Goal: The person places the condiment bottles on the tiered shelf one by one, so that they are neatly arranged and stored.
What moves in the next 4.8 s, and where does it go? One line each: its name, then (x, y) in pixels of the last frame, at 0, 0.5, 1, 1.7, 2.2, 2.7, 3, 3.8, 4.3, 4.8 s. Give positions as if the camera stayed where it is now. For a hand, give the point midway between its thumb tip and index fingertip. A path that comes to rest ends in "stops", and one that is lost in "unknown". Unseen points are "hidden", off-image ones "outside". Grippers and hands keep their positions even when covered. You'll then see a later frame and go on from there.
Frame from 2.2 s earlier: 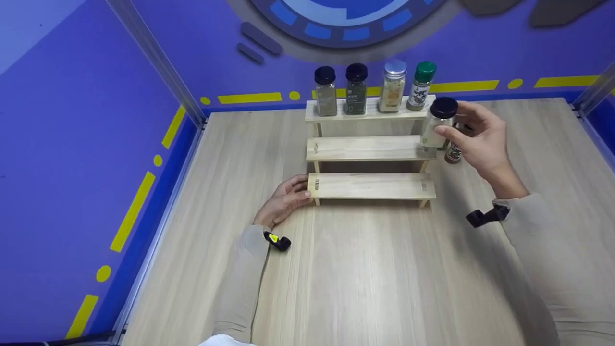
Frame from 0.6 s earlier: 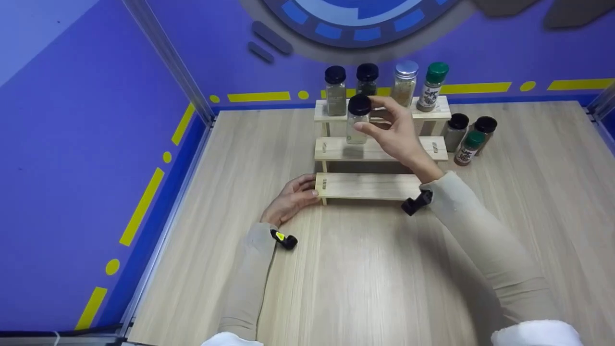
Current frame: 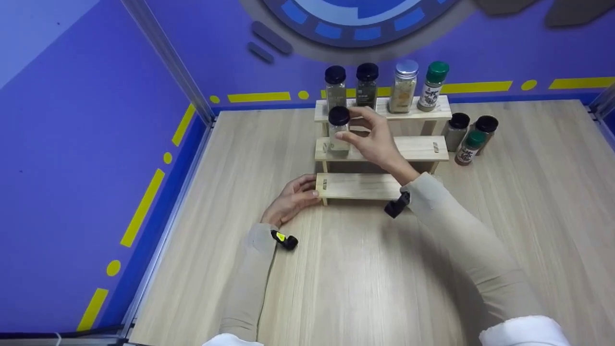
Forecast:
green-capped bottle of red spice: (470, 148) (470, 148) (470, 148) (470, 148) (470, 148) (470, 148) (470, 148) (466, 148) (471, 141) (478, 125)
right hand: (344, 127) (340, 131) (342, 129) (416, 106) (474, 113) (486, 133) (482, 143) (465, 153) (472, 143) (477, 130)

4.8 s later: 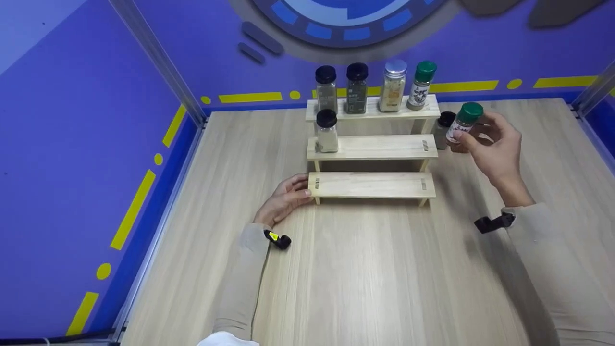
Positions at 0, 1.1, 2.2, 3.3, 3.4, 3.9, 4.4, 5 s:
green-capped bottle of red spice: (464, 123) (394, 112) (359, 128) stops
right hand: (464, 128) (397, 115) (363, 131) (375, 119) (383, 117) (440, 101) (475, 107) (476, 127)

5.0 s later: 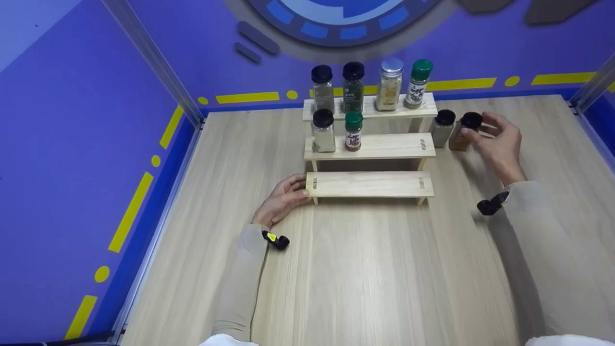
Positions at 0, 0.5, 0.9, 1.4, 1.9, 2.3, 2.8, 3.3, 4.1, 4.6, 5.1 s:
black-capped bottle of orange-brown spice: (465, 132) (466, 131) (467, 131) (476, 125) (476, 119) (462, 118) (436, 119) (413, 122) (391, 128) stops
right hand: (474, 125) (466, 131) (467, 132) (477, 125) (478, 117) (465, 116) (440, 118) (417, 121) (395, 126) (395, 124) (422, 106)

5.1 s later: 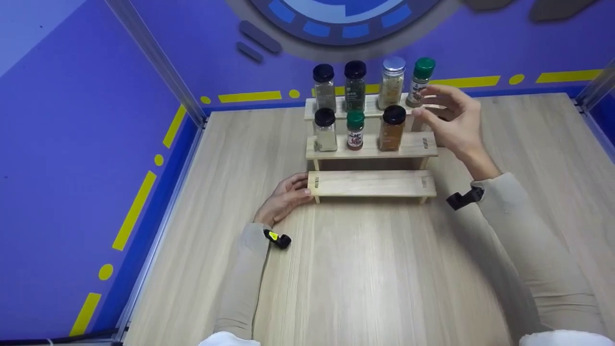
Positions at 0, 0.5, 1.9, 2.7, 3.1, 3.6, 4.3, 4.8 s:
black-capped bottle of gray spice: (444, 125) (444, 125) (445, 127) (467, 115) (467, 111) (452, 113) (426, 123) (421, 126)
right hand: (424, 104) (460, 95) (447, 131) (470, 117) (470, 113) (455, 117) (432, 125) (427, 129)

